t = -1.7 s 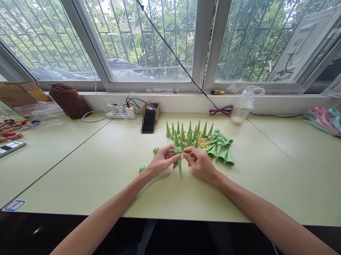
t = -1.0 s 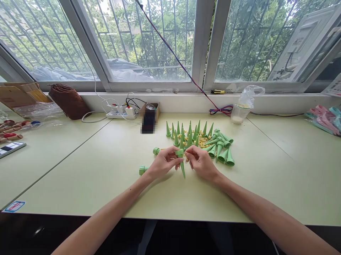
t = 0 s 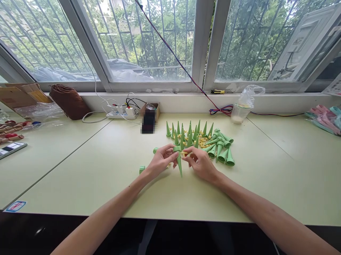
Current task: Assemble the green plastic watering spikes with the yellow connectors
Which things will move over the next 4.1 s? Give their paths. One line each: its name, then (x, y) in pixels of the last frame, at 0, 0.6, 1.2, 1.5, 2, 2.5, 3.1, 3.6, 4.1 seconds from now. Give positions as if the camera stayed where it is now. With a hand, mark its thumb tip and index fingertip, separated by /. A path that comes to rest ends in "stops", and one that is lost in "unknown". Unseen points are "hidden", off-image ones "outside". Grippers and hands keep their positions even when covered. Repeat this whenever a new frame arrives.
right hand: (184, 157)/(183, 154) (186, 154)/(189, 163) (184, 154)/(185, 155) (184, 156)/(182, 150) (184, 155)/(183, 154) stops

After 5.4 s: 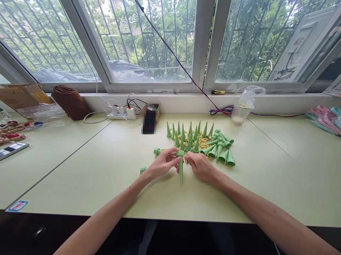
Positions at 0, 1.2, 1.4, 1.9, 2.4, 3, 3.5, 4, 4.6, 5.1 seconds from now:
left hand: (184, 158)/(183, 157) (181, 156)/(181, 156) (183, 158)/(183, 158) (183, 158)/(183, 158) (181, 155)/(180, 156) (183, 158)/(182, 158) (184, 159)/(184, 158) (184, 160)/(184, 158) (180, 153)/(177, 154) (181, 154)/(180, 155)
right hand: (186, 156)/(188, 165) (185, 157)/(184, 159) (186, 156)/(187, 162) (187, 154)/(191, 163) (184, 157)/(184, 155) (184, 158)/(187, 161) (185, 160)/(187, 164) (188, 160)/(188, 167) (185, 157)/(183, 155) (186, 159)/(184, 159)

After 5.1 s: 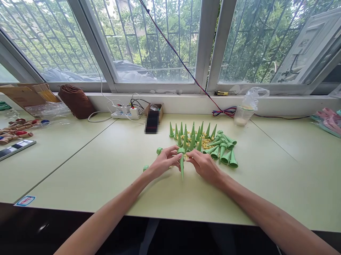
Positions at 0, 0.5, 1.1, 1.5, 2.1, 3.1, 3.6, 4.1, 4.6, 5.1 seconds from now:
left hand: (184, 154)/(183, 155) (187, 161)/(186, 158) (185, 155)/(184, 156) (185, 156)/(184, 157) (187, 158)/(185, 157) (188, 159)/(186, 159) (184, 154)/(182, 154) (183, 154)/(182, 153) (186, 160)/(186, 158) (188, 161)/(187, 159)
right hand: (188, 159)/(186, 159) (190, 155)/(195, 164) (187, 158)/(185, 152) (188, 157)/(186, 156) (188, 157)/(187, 159) (189, 154)/(193, 165) (186, 158)/(187, 155) (188, 158)/(188, 156) (190, 155)/(192, 163) (190, 153)/(197, 163)

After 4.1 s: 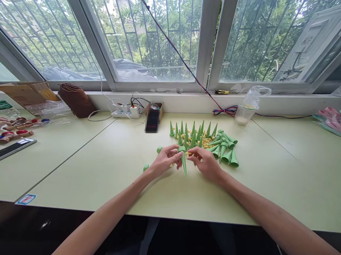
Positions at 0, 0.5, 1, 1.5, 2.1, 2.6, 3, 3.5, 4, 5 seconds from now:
green plastic watering spike: (183, 159) (186, 164) (186, 165) (183, 161) (184, 163) (184, 164) (184, 164) (184, 164) (184, 164) (186, 191)
yellow valve connector: (188, 154) (190, 157) (190, 158) (187, 154) (189, 156) (189, 158) (189, 159) (189, 159) (188, 159) (194, 189)
left hand: (184, 153)/(183, 152) (187, 159)/(186, 157) (188, 160)/(188, 158) (185, 153)/(182, 155) (186, 156)/(185, 157) (186, 158)/(186, 158) (188, 158)/(187, 157) (187, 158)/(186, 158) (187, 157)/(186, 157) (196, 189)/(199, 181)
right hand: (189, 157)/(188, 155) (191, 154)/(193, 162) (191, 152)/(197, 162) (188, 156)/(186, 153) (189, 156)/(188, 159) (189, 157)/(189, 163) (189, 154)/(192, 165) (188, 154)/(192, 164) (188, 154)/(193, 164) (188, 158)/(200, 166)

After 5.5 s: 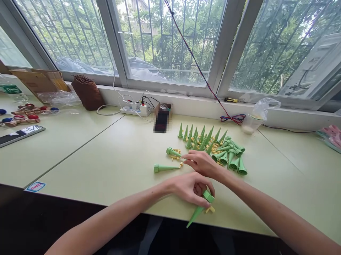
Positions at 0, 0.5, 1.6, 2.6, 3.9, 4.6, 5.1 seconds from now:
green plastic watering spike: (200, 208) (201, 201) (190, 162) (191, 161) (194, 165) stops
yellow valve connector: (210, 210) (210, 202) (195, 156) (196, 156) (198, 159) stops
small yellow screw pin: (181, 165) (186, 164) (203, 155) (203, 156) (202, 159) stops
left hand: (212, 210)/(215, 201) (210, 200)/(214, 194) (196, 156)/(194, 151) (196, 158)/(195, 151) (199, 161)/(197, 153) stops
right hand: (185, 161)/(182, 161) (191, 164)/(192, 169) (205, 156)/(204, 157) (204, 157)/(202, 158) (201, 160)/(200, 160) stops

